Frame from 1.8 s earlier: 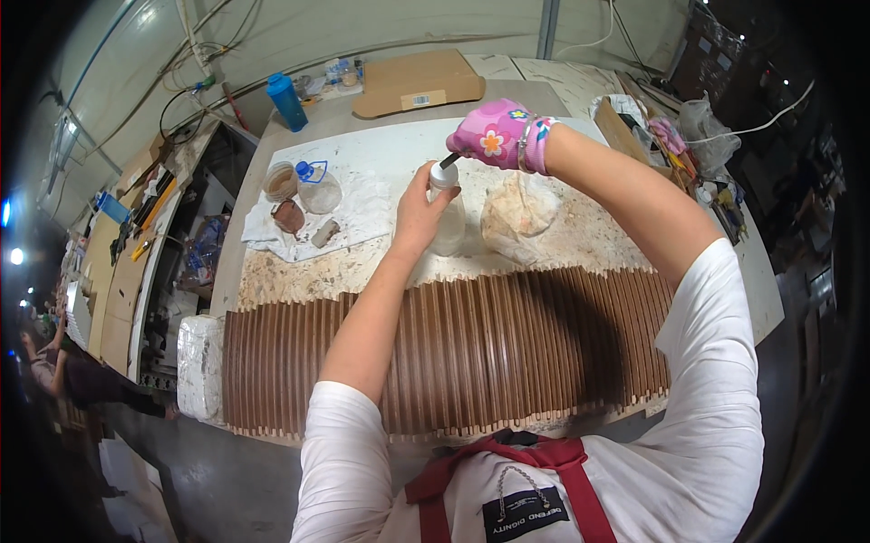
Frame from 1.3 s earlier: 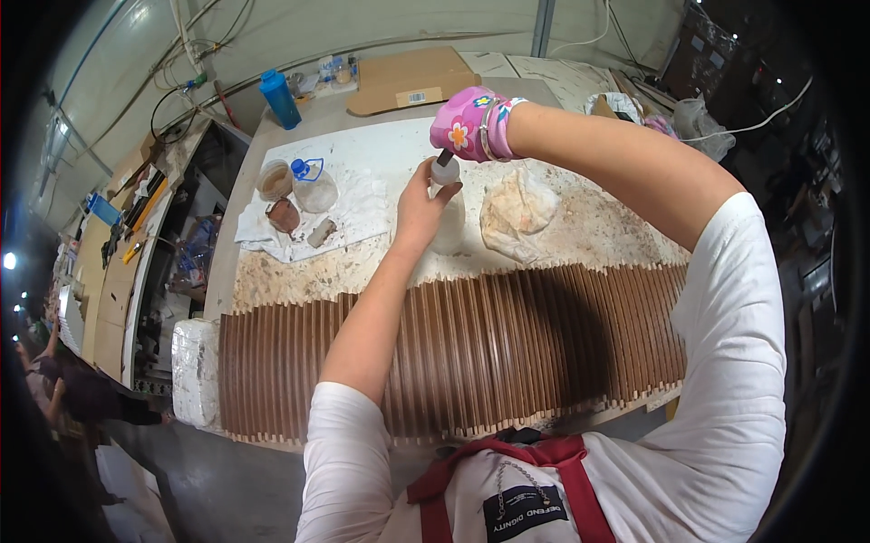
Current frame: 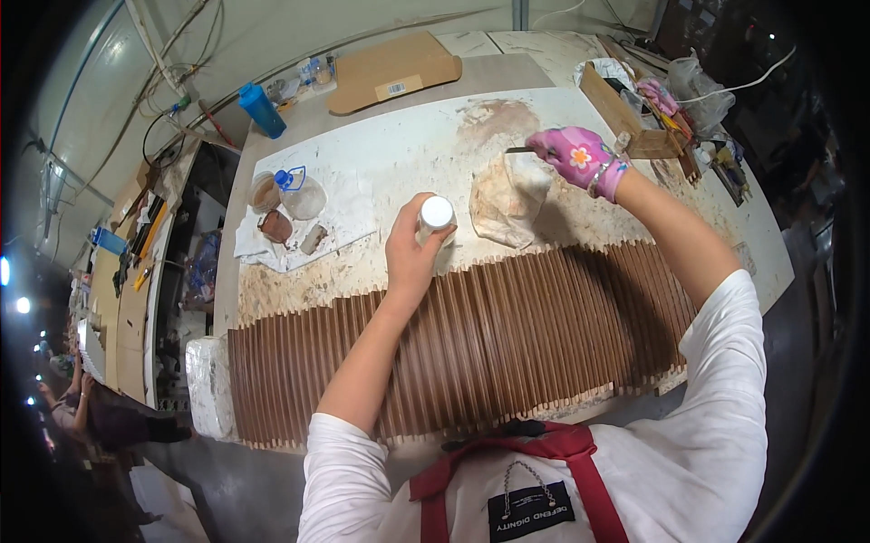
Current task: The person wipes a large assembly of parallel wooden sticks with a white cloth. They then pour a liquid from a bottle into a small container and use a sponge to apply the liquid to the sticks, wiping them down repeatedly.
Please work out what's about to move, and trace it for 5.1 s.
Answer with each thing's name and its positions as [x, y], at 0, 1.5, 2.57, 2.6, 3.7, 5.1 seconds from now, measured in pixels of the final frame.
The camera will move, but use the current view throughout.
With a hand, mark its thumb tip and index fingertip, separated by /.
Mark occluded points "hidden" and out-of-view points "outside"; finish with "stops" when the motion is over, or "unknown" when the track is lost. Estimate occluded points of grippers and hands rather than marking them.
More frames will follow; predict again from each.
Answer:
clear plastic bottle with white cap: [438, 232] [427, 215] [412, 213] [411, 214] [427, 247] [439, 225]
thin dark metal blade: [522, 149] [437, 185] [407, 178] [407, 179] [476, 206] [460, 207]
left hand: [446, 226]/[430, 196] [449, 207]/[423, 183] [428, 195]/[407, 177] [428, 195]/[406, 179] [451, 238]/[433, 217] [457, 219]/[432, 198]
right hand: [542, 155]/[534, 148] [463, 180]/[459, 177] [431, 172]/[434, 167] [431, 171]/[436, 167] [501, 211]/[491, 194] [482, 212]/[468, 204]

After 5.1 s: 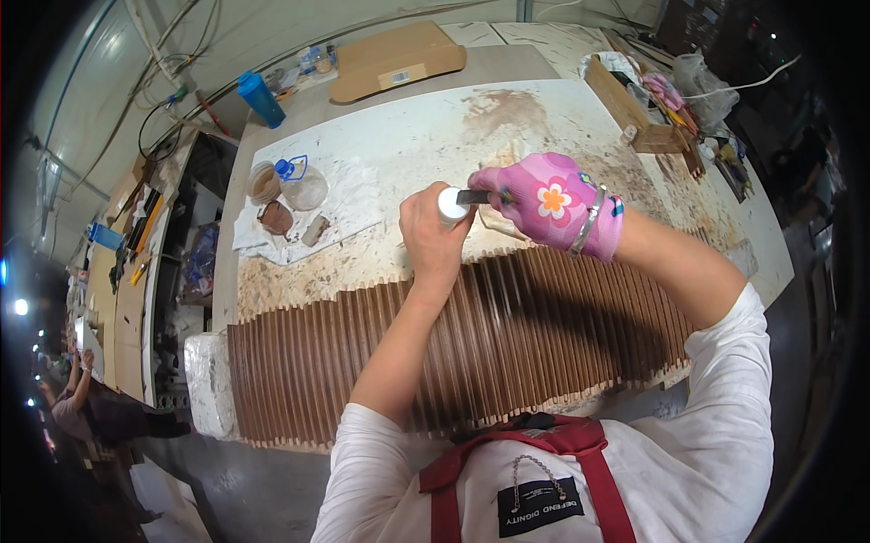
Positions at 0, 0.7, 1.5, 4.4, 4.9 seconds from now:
clear plastic bottle with white cap: [451, 214] [442, 196] [432, 199] [444, 151] [444, 151]
thin dark metal blade: [477, 197] [459, 185] [439, 171] [594, 185] [594, 185]
left hand: [470, 209]/[445, 187] [460, 196]/[444, 171] [446, 190]/[423, 171] unknown
right hand: [500, 202]/[485, 194] [471, 183]/[482, 178] [470, 168]/[455, 163] unknown

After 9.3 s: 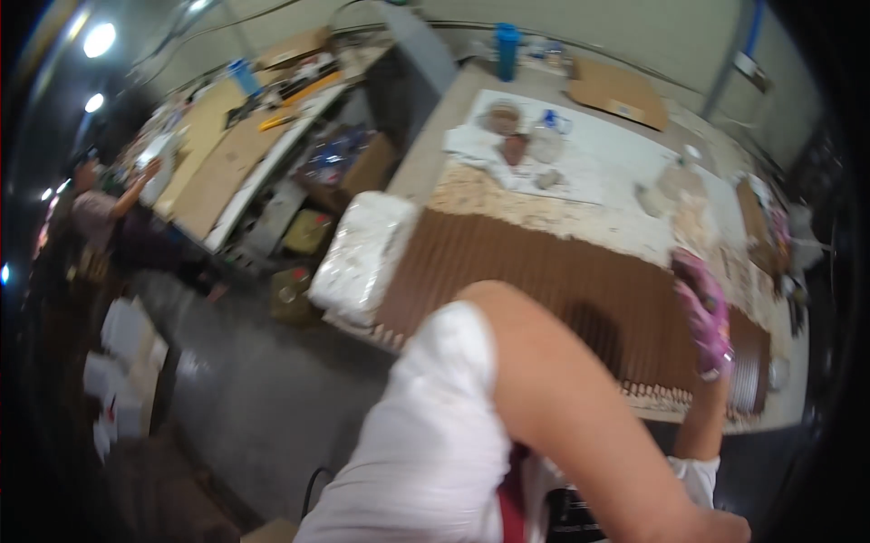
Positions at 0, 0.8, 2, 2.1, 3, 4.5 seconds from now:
small stained gray sponge: [548, 179] [562, 182] [575, 180] [575, 180] [550, 135] [548, 139]
thin paste-coated spatula: hidden hidden [539, 140] [535, 139] [519, 131] [525, 137]
right hand: [685, 292]/[682, 262] [567, 185]/[560, 179] [578, 183]/[573, 181] [574, 186]/[576, 175] [548, 142]/[552, 131] [548, 142]/[553, 138]

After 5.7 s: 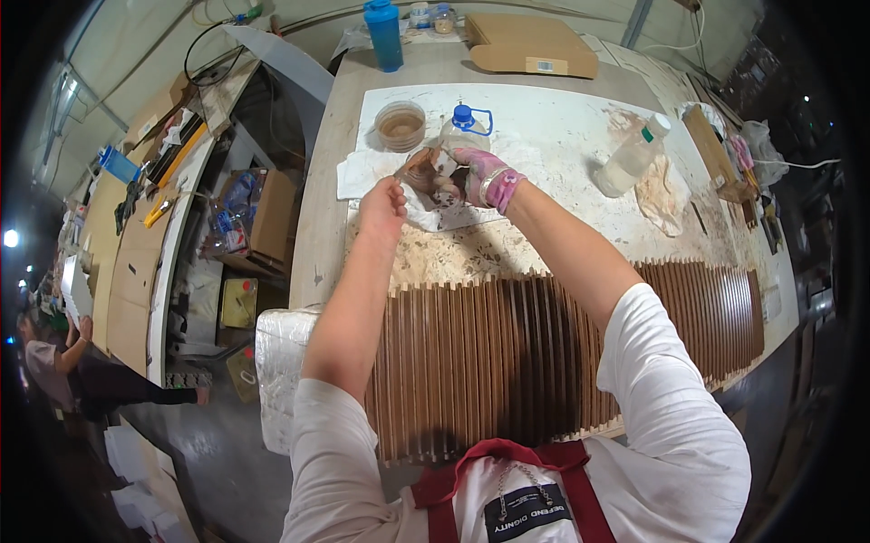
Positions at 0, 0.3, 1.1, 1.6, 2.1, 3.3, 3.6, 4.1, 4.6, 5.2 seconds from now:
small stained gray sponge: [440, 164] [442, 166] [440, 158] [441, 155] [419, 142] [434, 139] [439, 157] [425, 138] [456, 132] [427, 141]
left hand: [393, 176]/[395, 182] [397, 174]/[400, 180] [406, 178]/[408, 186] [391, 165]/[394, 176] [411, 168]/[406, 177] [407, 153]/[400, 157] [402, 154]/[395, 161] [418, 153]/[410, 157] [419, 165]/[410, 166] [411, 147]/[402, 152]
right hand: [454, 148]/[442, 154] [457, 151]/[443, 159] [457, 147]/[443, 155] [456, 144]/[444, 150] [422, 151]/[429, 140] [440, 143]/[441, 137] [449, 152]/[441, 148] [428, 145]/[434, 131] [474, 129]/[458, 128] [434, 149]/[437, 135]

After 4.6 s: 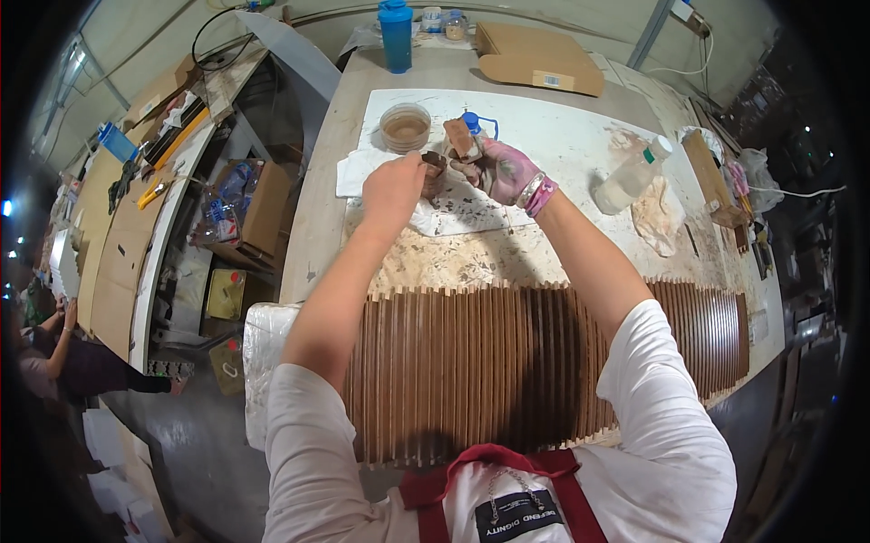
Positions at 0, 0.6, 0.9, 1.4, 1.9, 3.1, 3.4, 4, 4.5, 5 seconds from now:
small stained gray sponge: [461, 138] [430, 145] [429, 138] [451, 138] [434, 145] [446, 147] [444, 152] [442, 160] [449, 153] [438, 131]
thin paste-coated spatula: [431, 162] [429, 161] [429, 161] [427, 160] hidden [405, 150] [425, 157] stops
left hand: [422, 168]/[412, 169] [415, 150]/[405, 154] [428, 165]/[418, 168] [419, 167]/[410, 167] [424, 158]/[415, 159] [385, 165]/[385, 171] [401, 170]/[401, 178] [405, 171]/[406, 181] [400, 157]/[393, 167] [418, 168]/[410, 171]
right hand: [479, 137]/[463, 134] [437, 154]/[441, 140] [434, 141]/[435, 134] [468, 139]/[457, 134] [441, 153]/[444, 137] [463, 147]/[452, 150] [461, 148]/[447, 151] [459, 155]/[447, 158] [458, 153]/[454, 151] [446, 131]/[437, 128]

